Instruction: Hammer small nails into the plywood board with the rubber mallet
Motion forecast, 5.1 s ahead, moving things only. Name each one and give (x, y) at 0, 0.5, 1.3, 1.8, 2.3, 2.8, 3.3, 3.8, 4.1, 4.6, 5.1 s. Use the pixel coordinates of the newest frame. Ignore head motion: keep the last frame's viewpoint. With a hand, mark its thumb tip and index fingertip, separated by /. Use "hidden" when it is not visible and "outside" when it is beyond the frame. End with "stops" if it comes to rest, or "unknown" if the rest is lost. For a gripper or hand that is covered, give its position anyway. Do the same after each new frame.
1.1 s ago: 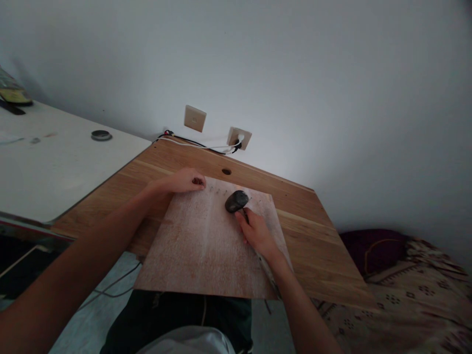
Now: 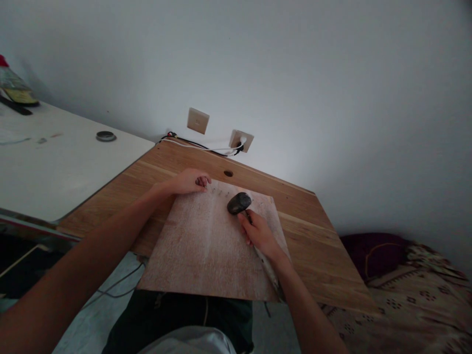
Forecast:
black rubber mallet with white handle: (251, 229) (235, 215) (226, 211) (224, 214) (223, 216) (231, 235) (232, 233) (235, 245) (232, 240) stops
square plywood board: (220, 241) (220, 241) (220, 241) (220, 241) (220, 241) (220, 241) (220, 241) (220, 241) (222, 235) (244, 235) (292, 234)
left hand: (204, 190)/(208, 186) (205, 190)/(209, 184) (206, 191)/(210, 183) (205, 191)/(209, 184) (204, 191)/(212, 181) (205, 190)/(210, 184) (204, 191)/(209, 184) (204, 190)/(209, 185) (205, 191)/(209, 185) (227, 188)/(228, 185) (297, 237)/(311, 225)
right hand: (237, 215)/(242, 223) (221, 194)/(223, 199) (212, 190)/(214, 196) (211, 194)/(212, 201) (210, 193)/(213, 202) (229, 199)/(226, 203) (247, 237)/(244, 232) (245, 281)/(246, 249) (230, 279)/(232, 250) (248, 272)/(262, 243) (321, 262)/(316, 252)

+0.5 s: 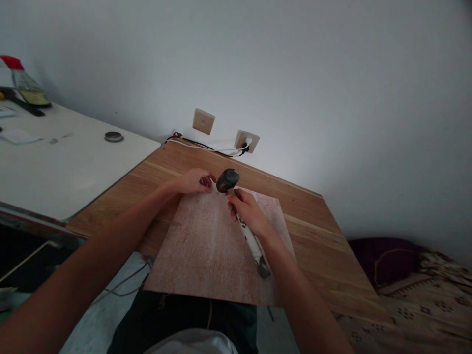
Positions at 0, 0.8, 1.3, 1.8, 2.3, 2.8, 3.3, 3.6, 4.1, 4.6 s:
black rubber mallet with white handle: (240, 216) (231, 213) (229, 216) (228, 217) (236, 237) (237, 235) (241, 248) (238, 242) stops
square plywood board: (223, 242) (223, 242) (223, 242) (223, 242) (223, 242) (223, 242) (223, 242) (227, 237) (249, 238) (299, 238)
left hand: (210, 191)/(214, 185) (211, 192)/(215, 184) (210, 191)/(214, 184) (209, 191)/(217, 182) (210, 191)/(215, 184) (209, 191)/(213, 185) (209, 191)/(214, 186) (210, 192)/(214, 186) (232, 190)/(233, 186) (306, 242)/(320, 230)
right hand: (227, 195)/(228, 201) (218, 191)/(220, 197) (216, 195)/(217, 203) (215, 194)/(218, 203) (235, 200)/(232, 205) (253, 240)/(250, 235) (252, 285)/(253, 252) (235, 283)/(238, 253) (253, 276)/(268, 246) (330, 268)/(324, 257)

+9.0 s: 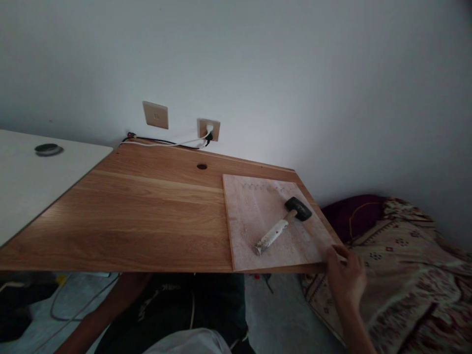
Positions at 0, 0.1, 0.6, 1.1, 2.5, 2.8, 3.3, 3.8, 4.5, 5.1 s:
black rubber mallet with white handle: (285, 222) (285, 222) (285, 222) (285, 222) (238, 215) (234, 205) stops
square plywood board: (271, 217) (271, 217) (270, 216) (222, 217) (207, 221) (207, 220) (206, 219) (204, 206) stops
left hand: (155, 276)/(162, 266) (164, 292)/(174, 284) (252, 262)/(247, 243) (169, 240)/(169, 242) (195, 180)/(200, 176) (182, 181)/(191, 178) (183, 188)/(187, 171) (188, 177)/(193, 168) (184, 171)/(196, 168) (192, 172)/(198, 173)
right hand: (330, 249)/(331, 248) (327, 248)/(330, 245) (331, 247)/(332, 246) (290, 271)/(289, 256) (235, 218)/(233, 210) (242, 170)/(241, 163) (232, 187)/(238, 174) (234, 171)/(239, 164) (233, 165)/(236, 161) (230, 176)/(229, 175)

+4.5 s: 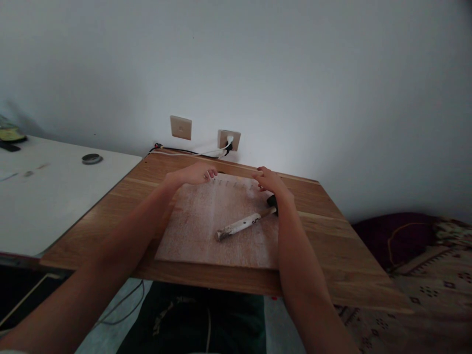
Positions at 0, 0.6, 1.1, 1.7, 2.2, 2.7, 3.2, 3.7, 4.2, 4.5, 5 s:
bunch of small nails: (227, 184) (227, 184) (227, 184) (227, 184) (227, 184) (227, 184) (224, 178) (221, 172) (216, 175) (216, 175) (221, 182)
left hand: (205, 180)/(216, 177) (213, 181)/(218, 182) (218, 166)/(217, 165) (222, 182)/(222, 182) (225, 181)/(220, 182) (227, 168)/(222, 172) (227, 184)/(227, 185) (227, 164)/(222, 167) (219, 166)/(220, 161) (221, 173)/(222, 161) (227, 170)/(231, 165)
right hand: (253, 175)/(256, 171) (249, 186)/(249, 185) (261, 155)/(266, 157) (245, 172)/(249, 176) (245, 172)/(247, 176) (235, 180)/(241, 182) (252, 155)/(252, 164) (236, 180)/(240, 181) (248, 169)/(250, 171) (245, 186)/(248, 185) (230, 170)/(232, 172)

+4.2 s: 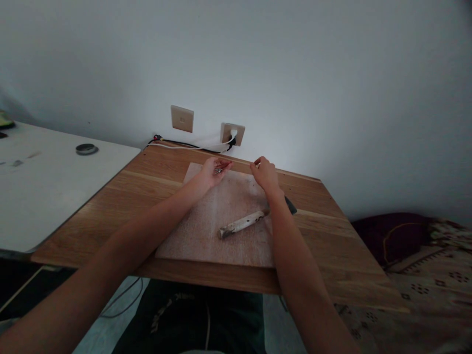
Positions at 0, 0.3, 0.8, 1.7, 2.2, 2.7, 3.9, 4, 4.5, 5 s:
square plywood board: (223, 212) (223, 212) (223, 212) (223, 212) (223, 212) (223, 212) (228, 213) (227, 212) (219, 234) (205, 231)
bunch of small nails: (218, 170) (218, 171) (224, 178) (223, 179) (219, 172) hidden (233, 195) stops
left hand: (221, 161)/(222, 156) (223, 168)/(224, 157) (229, 166)/(234, 160) (223, 164)/(230, 161) (219, 153)/(223, 152) (244, 179)/(238, 180) (183, 211)/(181, 205) (184, 213)/(181, 205) (165, 231)/(163, 225) (169, 214)/(178, 210)
right hand: (251, 165)/(252, 167) (247, 183)/(250, 182) (233, 166)/(235, 168) (226, 158)/(231, 165) (242, 133)/(230, 139) (252, 129)/(242, 133) (289, 242)/(290, 231) (288, 244)/(289, 233) (289, 273)/(289, 255) (256, 250)/(254, 236)

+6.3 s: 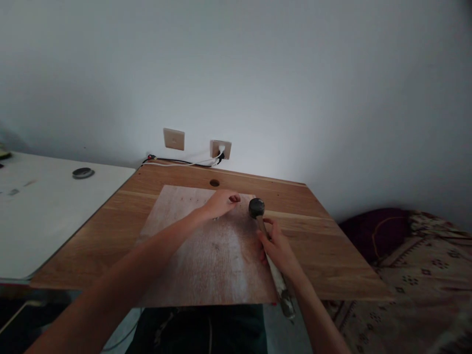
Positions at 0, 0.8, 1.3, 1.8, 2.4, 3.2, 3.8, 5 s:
black rubber mallet with white handle: (268, 246) (270, 247) (270, 247) (274, 245) (261, 226) (257, 226) (256, 226) (255, 231)
right hand: (257, 231)/(262, 224) (260, 228)/(260, 223) (260, 229)/(260, 224) (259, 223)/(261, 226) (257, 204)/(258, 213) (253, 210)/(254, 214) (251, 210)/(253, 214) (247, 214)/(247, 213)

